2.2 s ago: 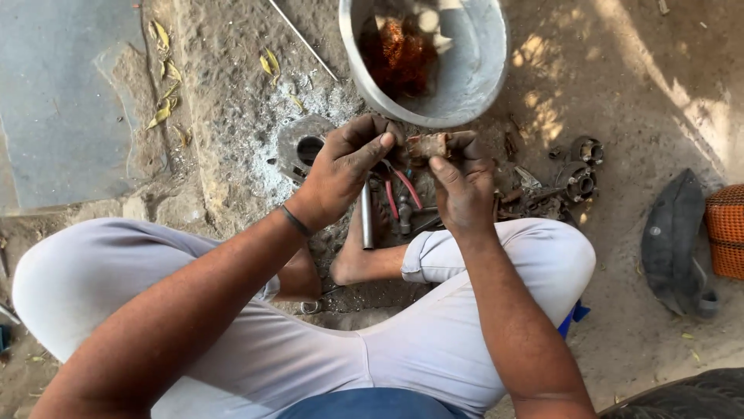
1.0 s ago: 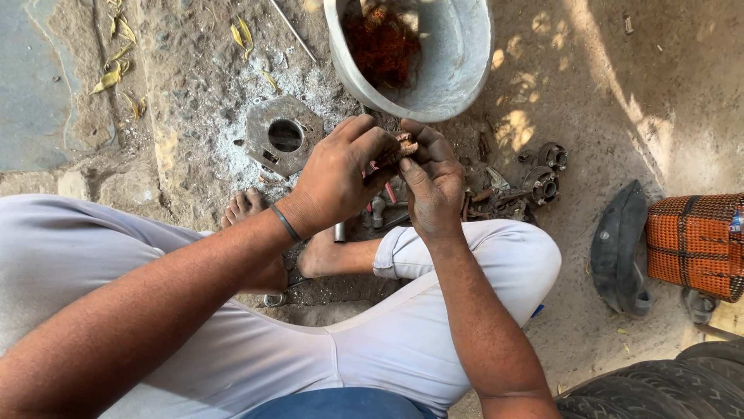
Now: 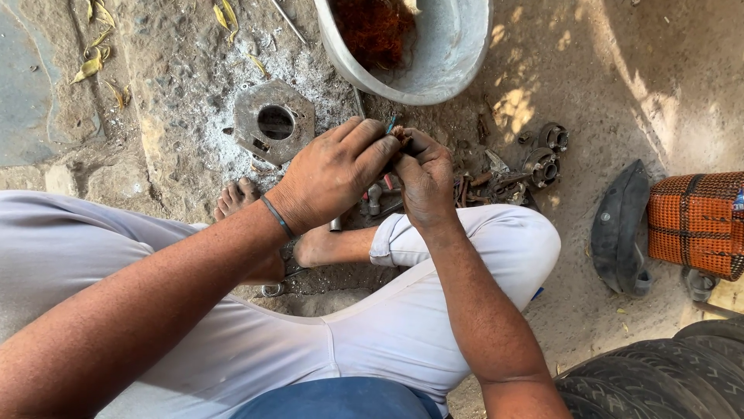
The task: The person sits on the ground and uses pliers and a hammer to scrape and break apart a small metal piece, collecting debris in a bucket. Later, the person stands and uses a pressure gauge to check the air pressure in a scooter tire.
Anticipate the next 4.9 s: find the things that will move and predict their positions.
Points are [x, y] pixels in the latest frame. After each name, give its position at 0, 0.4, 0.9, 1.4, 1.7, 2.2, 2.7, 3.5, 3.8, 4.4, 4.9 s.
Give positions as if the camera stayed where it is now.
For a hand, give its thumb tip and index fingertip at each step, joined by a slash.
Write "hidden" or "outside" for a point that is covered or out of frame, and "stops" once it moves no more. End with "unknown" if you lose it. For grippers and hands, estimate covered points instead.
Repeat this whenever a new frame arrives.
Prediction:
small rusty copper-wound metal piece: [398, 135] [400, 133] [399, 134] [396, 131] [394, 129] [393, 127] [378, 125] [392, 137] [392, 141] [374, 127] [379, 135]
left hand: [382, 166]/[392, 137] [385, 169]/[394, 133] [372, 165]/[390, 135] [380, 164]/[388, 134] [375, 157]/[386, 131] [382, 155]/[388, 126] [368, 132]/[376, 111] [384, 157]/[391, 132] [386, 155]/[389, 136] [358, 117]/[376, 115] [363, 134]/[380, 120]
right hand: [394, 150]/[387, 146] [403, 158]/[390, 148] [408, 148]/[394, 139] [404, 148]/[394, 138] [405, 139]/[397, 138] [408, 139]/[405, 138] [405, 146]/[410, 145] [397, 145]/[396, 137] [401, 142]/[397, 141] [407, 130]/[405, 140] [398, 138]/[399, 137]

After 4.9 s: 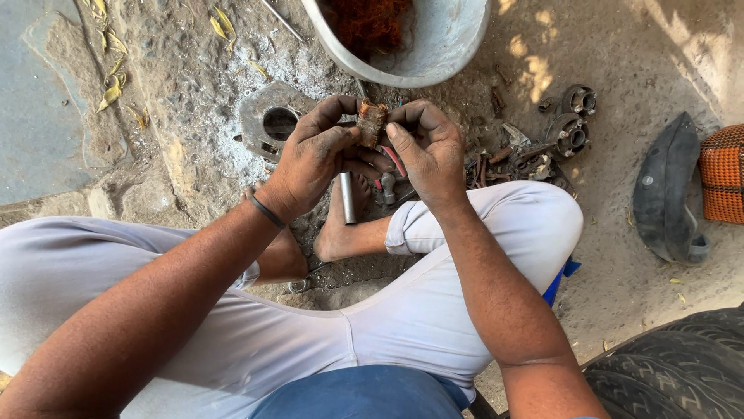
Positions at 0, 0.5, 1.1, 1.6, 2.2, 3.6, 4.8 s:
small rusty copper-wound metal piece: [371, 123] [373, 123] [372, 126] [384, 116] [385, 120] [297, 109] [299, 117]
hammer with shiny steel handle: [346, 187] [346, 187] [346, 187] [346, 187] [346, 187] [346, 187] [267, 95]
left hand: [352, 125]/[370, 109] [348, 132]/[371, 106] [350, 129]/[373, 109] [379, 144]/[375, 112] [375, 150]/[376, 119] [303, 106]/[304, 109] [305, 117]/[291, 111]
right hand: [391, 125]/[393, 123] [393, 125]/[395, 124] [390, 127]/[395, 125] [392, 126]/[393, 124] [384, 140]/[383, 142] [350, 166]/[360, 159] [317, 118]/[319, 134]

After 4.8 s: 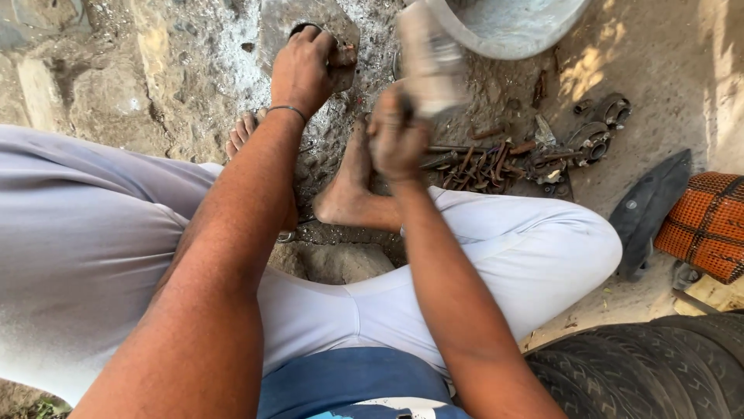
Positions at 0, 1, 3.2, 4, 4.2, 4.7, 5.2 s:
small rusty copper-wound metal piece: [342, 54] [344, 57] [340, 38] [339, 33] [352, 33] [496, 134] [497, 135]
hammer with shiny steel handle: [416, 84] [417, 46] [361, 96] [362, 136] [364, 153] [376, 157] [376, 157]
left hand: [348, 55]/[334, 43] [342, 43]/[335, 31] [335, 45]/[333, 1] [354, 14]/[343, 5] [373, 15]/[363, 6] [483, 128]/[492, 109] [477, 147]/[489, 126]
right hand: [386, 77]/[377, 94] [401, 48]/[398, 62] [337, 77]/[358, 85] [341, 112]/[351, 134] [347, 128]/[372, 141] [507, 151]/[521, 128] [501, 152]/[524, 149]

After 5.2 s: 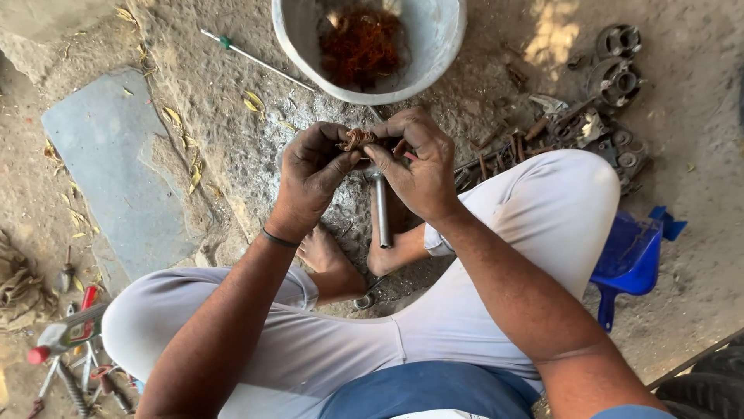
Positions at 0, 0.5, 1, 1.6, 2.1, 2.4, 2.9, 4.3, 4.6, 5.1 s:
small rusty copper-wound metal piece: [358, 140] [356, 128] [356, 132] [316, 149] [314, 149] [312, 152] [314, 151] [323, 149] [316, 150] [316, 150]
hammer with shiny steel handle: [381, 203] [381, 203] [381, 203] [371, 189] [326, 129] [340, 155] [332, 160] [331, 146] [327, 126] [333, 130]
left hand: [354, 153]/[352, 138] [351, 139]/[354, 126] [353, 143]/[354, 132] [310, 141]/[303, 134] [307, 141]/[299, 136] [307, 142]/[296, 138] [307, 139]/[297, 133] [318, 143]/[309, 138] [311, 141]/[302, 136] [312, 140]/[306, 136]
right hand: [371, 147]/[379, 136] [363, 139]/[380, 139] [365, 136]/[378, 133] [349, 182]/[374, 176] [313, 142]/[326, 132] [320, 151]/[338, 155] [315, 151]/[333, 161] [310, 146]/[329, 148] [316, 129]/[329, 138] [321, 132]/[338, 136]

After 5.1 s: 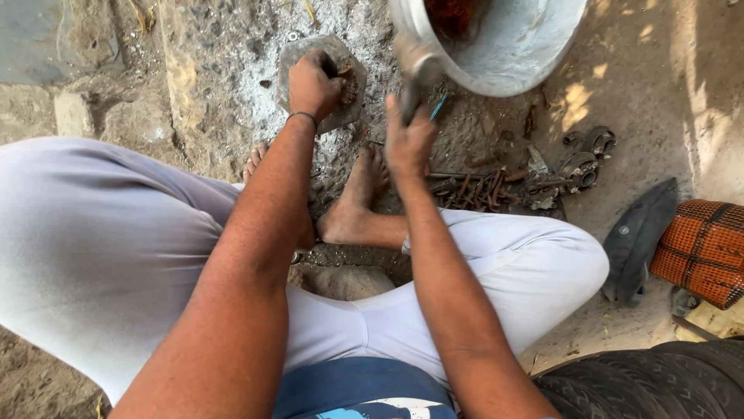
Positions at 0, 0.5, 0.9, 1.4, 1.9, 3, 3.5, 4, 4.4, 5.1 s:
small rusty copper-wound metal piece: [348, 85] [348, 84] [349, 84] [347, 83] [349, 85] [427, 110] [411, 183] [410, 122] [408, 111] [398, 115]
hammer with shiny steel handle: [410, 97] [405, 102] [377, 117] [376, 116] [379, 126] [373, 177] stops
left hand: [350, 70]/[346, 59] [348, 71]/[347, 59] [349, 69]/[347, 59] [350, 61]/[347, 56] [352, 64]/[350, 57] [444, 104]/[442, 94] [410, 181]/[409, 170] [418, 126]/[416, 118] [413, 125]/[412, 114] [401, 124]/[403, 112]
right hand: [386, 83]/[392, 94] [385, 87]/[387, 103] [360, 103]/[369, 120] [357, 100]/[370, 114] [362, 112]/[367, 127] [431, 117]/[429, 115] [436, 176]/[426, 174] [433, 139]/[428, 133] [422, 127]/[426, 128] [418, 132]/[419, 125]

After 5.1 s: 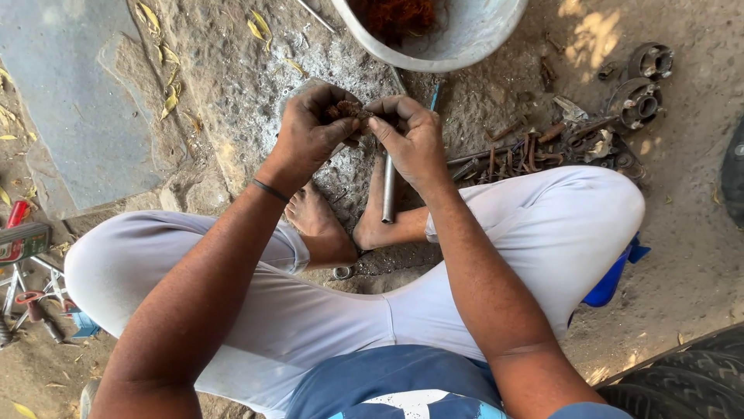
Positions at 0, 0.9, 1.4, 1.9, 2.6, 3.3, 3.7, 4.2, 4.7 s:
small rusty copper-wound metal piece: [350, 114] [332, 109] [335, 103] [335, 104] [337, 106] [357, 105] [397, 147] [410, 135] [398, 142]
hammer with shiny steel handle: [389, 179] [391, 164] [362, 105] [361, 93] [345, 118] [432, 219] stops
left hand: [354, 120]/[353, 110] [331, 97]/[331, 86] [323, 88]/[314, 73] [318, 91]/[308, 72] [318, 93]/[314, 80] [357, 100]/[348, 92] [409, 162]/[397, 128] [424, 150]/[424, 136] [406, 156]/[408, 148]
right hand: [375, 122]/[373, 115] [368, 156]/[399, 146] [343, 92]/[354, 108] [340, 80]/[345, 107] [329, 86]/[342, 113] [369, 120]/[386, 107] [413, 152]/[412, 131] [429, 134]/[433, 123] [420, 141]/[421, 133]

